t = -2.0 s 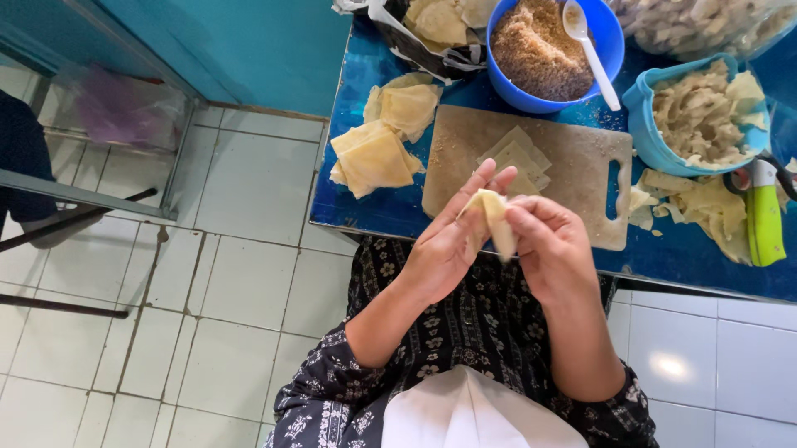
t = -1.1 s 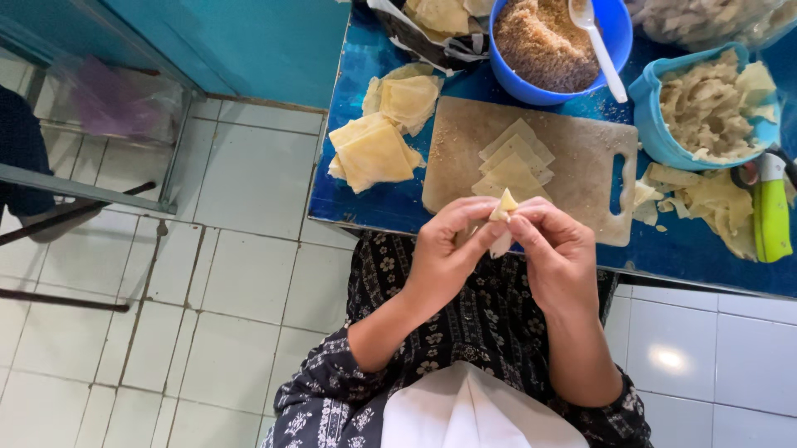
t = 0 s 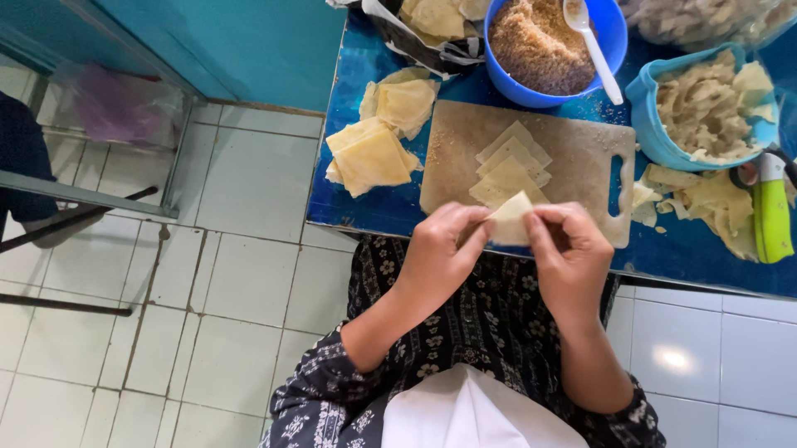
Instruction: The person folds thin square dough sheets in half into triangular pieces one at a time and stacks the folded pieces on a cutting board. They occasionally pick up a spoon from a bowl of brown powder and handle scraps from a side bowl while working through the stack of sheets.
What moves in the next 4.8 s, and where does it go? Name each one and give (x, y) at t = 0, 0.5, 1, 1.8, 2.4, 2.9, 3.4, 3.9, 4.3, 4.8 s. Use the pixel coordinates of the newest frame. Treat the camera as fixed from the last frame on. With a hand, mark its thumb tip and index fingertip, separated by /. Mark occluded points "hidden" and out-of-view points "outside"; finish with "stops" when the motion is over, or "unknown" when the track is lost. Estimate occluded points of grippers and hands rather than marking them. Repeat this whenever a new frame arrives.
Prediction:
thin square dough sheet: (512, 220) (508, 196) (508, 196) hidden hidden hidden hidden hidden hidden hidden
thin square dough sheet: (446, 216) (455, 208) (506, 238) (498, 205) (509, 210) hidden hidden hidden hidden hidden
thin square dough sheet: (439, 242) (443, 245) (444, 258) (445, 236) (497, 257) (496, 213) (508, 204) stops
left hand: (488, 225)/(489, 215) (443, 191)/(464, 164) (495, 239)/(495, 195) (447, 188)/(458, 151) (488, 258)/(485, 225) (484, 224)/(481, 213) (481, 180)/(458, 167) (456, 161)/(443, 154) (462, 153)/(443, 154) (476, 148)/(454, 157)
right hand: (531, 217)/(531, 211) (519, 203)/(520, 198) (518, 242)/(523, 229) (518, 204)/(521, 199) (518, 259)/(526, 250) (517, 226)/(522, 221) (622, 246)/(623, 244) (646, 283)/(644, 284) (639, 290)/(639, 291) (633, 291)/(633, 290)

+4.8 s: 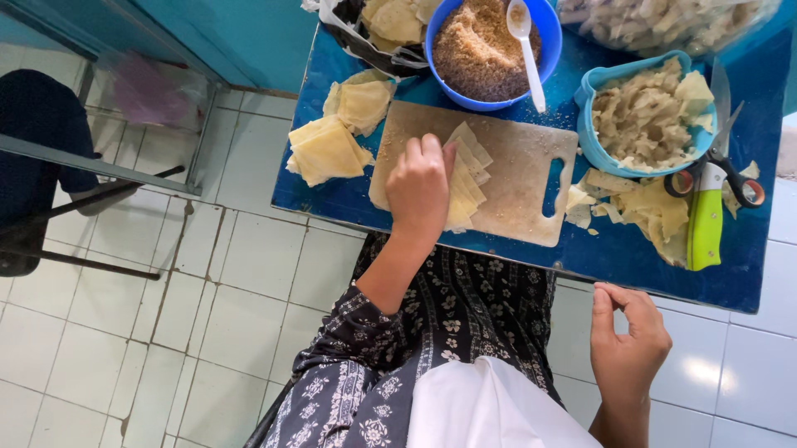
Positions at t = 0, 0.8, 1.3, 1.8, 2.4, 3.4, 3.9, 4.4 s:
left hand: (455, 144)/(433, 152) (432, 132)/(414, 142) (380, 146)/(362, 117) (389, 184)/(372, 157) (403, 211)/(392, 197) (440, 230)/(441, 212) stops
right hand: (601, 292)/(601, 290) (623, 253)/(621, 254) (633, 198)/(643, 182) (644, 162)/(646, 157) (675, 195)/(646, 181) (521, 205)/(464, 173) (541, 210)/(493, 160) (509, 195)/(473, 142)

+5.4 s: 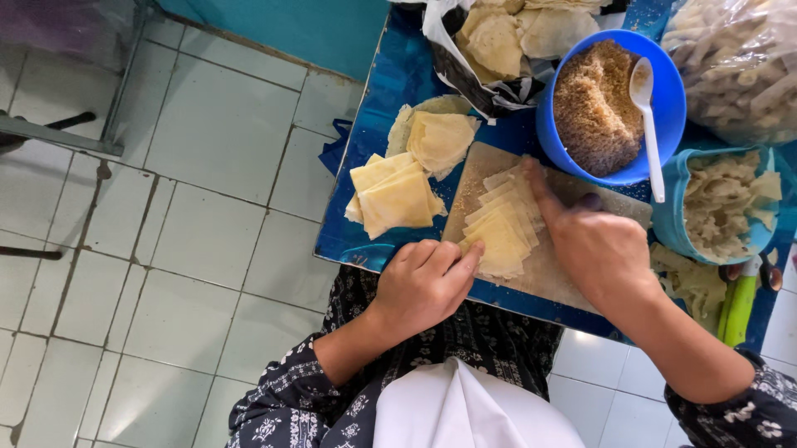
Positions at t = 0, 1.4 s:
left hand: (472, 266)/(483, 244) (452, 232)/(450, 224)
right hand: (578, 216)/(533, 163) (508, 286)/(494, 263)

